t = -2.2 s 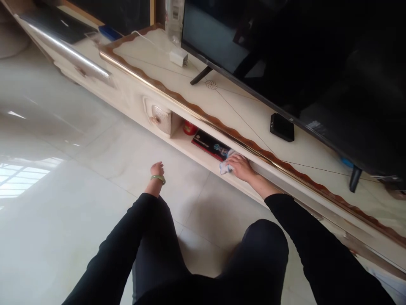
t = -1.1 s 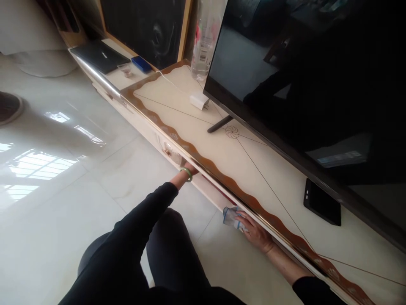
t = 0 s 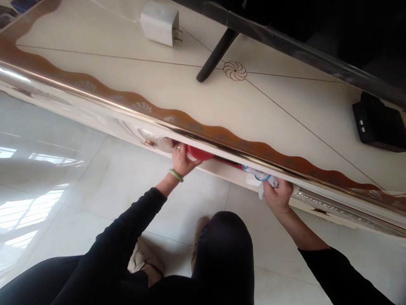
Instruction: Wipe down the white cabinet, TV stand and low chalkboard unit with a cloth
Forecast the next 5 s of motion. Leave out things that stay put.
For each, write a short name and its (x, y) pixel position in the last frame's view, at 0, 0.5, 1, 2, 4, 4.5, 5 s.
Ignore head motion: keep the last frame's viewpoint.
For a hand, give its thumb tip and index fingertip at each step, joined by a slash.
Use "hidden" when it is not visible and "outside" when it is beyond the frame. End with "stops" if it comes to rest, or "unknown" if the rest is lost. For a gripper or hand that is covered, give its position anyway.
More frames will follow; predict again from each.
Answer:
white cloth with blue trim: (261, 179) (188, 169) (181, 172) hidden hidden (194, 139) (218, 170)
red cylindrical canister: (199, 153) (178, 179) (183, 188) (179, 183) (138, 188) (142, 181) (167, 180)
left hand: (205, 158)/(192, 140) (193, 185)/(182, 163) (187, 198)/(176, 175) (186, 190)/(174, 173) (159, 192)/(140, 187) (160, 188)/(141, 181) (177, 193)/(157, 173)
right hand: (261, 177)/(260, 175) (189, 186)/(183, 163) (176, 168)/(178, 166) unknown

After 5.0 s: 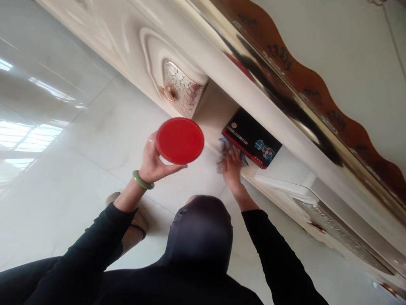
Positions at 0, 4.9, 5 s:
white cloth with blue trim: (228, 154) hidden (256, 154)
red cylindrical canister: (180, 141) (222, 101) (222, 101)

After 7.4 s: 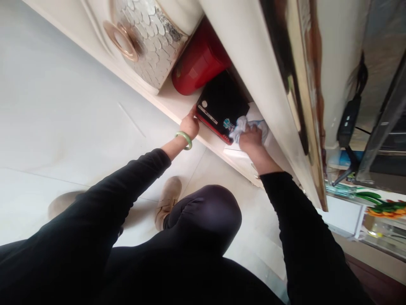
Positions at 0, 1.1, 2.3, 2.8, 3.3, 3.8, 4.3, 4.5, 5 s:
white cloth with blue trim: (245, 129) (227, 150) (244, 141) (238, 143) (236, 151) (238, 152) (246, 156) (236, 149) (226, 150)
left hand: (195, 121)/(198, 106) (188, 126)/(192, 122) (247, 148)/(245, 148) (241, 148)/(239, 147) (238, 158)/(238, 153) (237, 159)/(237, 154) (242, 163)/(247, 155) (235, 156)/(236, 154) (224, 154)/(225, 152)
right hand: (239, 131)/(237, 136) (219, 158)/(214, 156) (255, 160)/(267, 149) (254, 160)/(266, 150) (255, 161)/(266, 151) (257, 161)/(265, 151) stops

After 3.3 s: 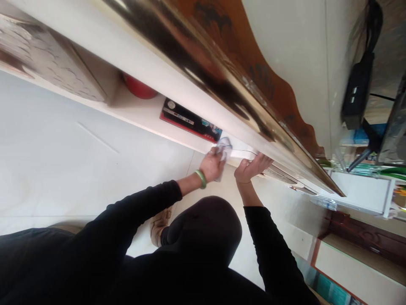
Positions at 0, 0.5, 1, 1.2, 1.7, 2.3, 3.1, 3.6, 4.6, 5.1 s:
white cloth with blue trim: (223, 151) (226, 151) (234, 156) (223, 149) (214, 150) (236, 150) (240, 149) (242, 149) (199, 167) (241, 123)
left hand: (225, 158)/(227, 153) (225, 160)/(226, 153) (230, 164)/(236, 154) (223, 157)/(224, 153) (213, 156)/(214, 152) (236, 153)/(238, 151) unknown
right hand: (244, 160)/(257, 145) (246, 160)/(256, 146) (247, 159)/(256, 147) (246, 160)/(255, 146) (247, 158)/(255, 145) (246, 159)/(258, 145) (248, 155)/(256, 146) (249, 156)/(253, 143) (202, 158)/(197, 150) (226, 134)/(229, 125)

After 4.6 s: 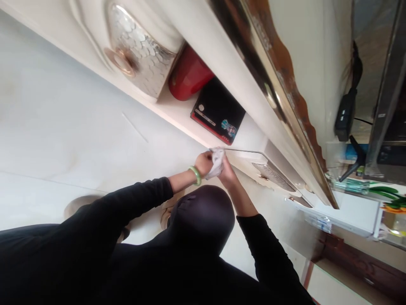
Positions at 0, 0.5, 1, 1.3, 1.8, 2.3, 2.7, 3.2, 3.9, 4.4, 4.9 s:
white cloth with blue trim: (216, 162) (255, 130) (246, 125) (218, 166) (312, 85) (321, 123) (324, 97) (328, 132) (333, 175) (312, 96) (284, 13)
left hand: (216, 161)/(218, 159) (205, 148)/(208, 146) (195, 138)/(195, 137) (194, 122)/(195, 123) unknown
right hand: (221, 154)/(215, 147) (240, 138)/(243, 131) (240, 137)/(237, 138) (226, 165)/(218, 164) (292, 77)/(310, 39) (294, 115)/(303, 86) (318, 80)/(324, 73) unknown

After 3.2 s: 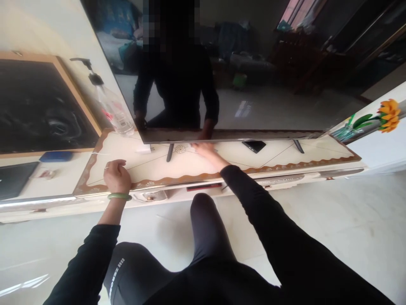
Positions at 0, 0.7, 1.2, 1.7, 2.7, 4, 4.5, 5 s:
white cloth with blue trim: (246, 157) (276, 168) (220, 157) (190, 147) (151, 171) (140, 171) (132, 174) (160, 170)
white plug-in charger: (143, 148) (143, 148) (143, 148) (143, 148) (101, 167) (99, 168) (64, 185) (12, 210)
left hand: (119, 167)/(127, 164) (121, 167)/(127, 165) (125, 166)/(130, 163) (130, 164)/(131, 157) (110, 171)/(95, 163) (109, 169)/(98, 166) unknown

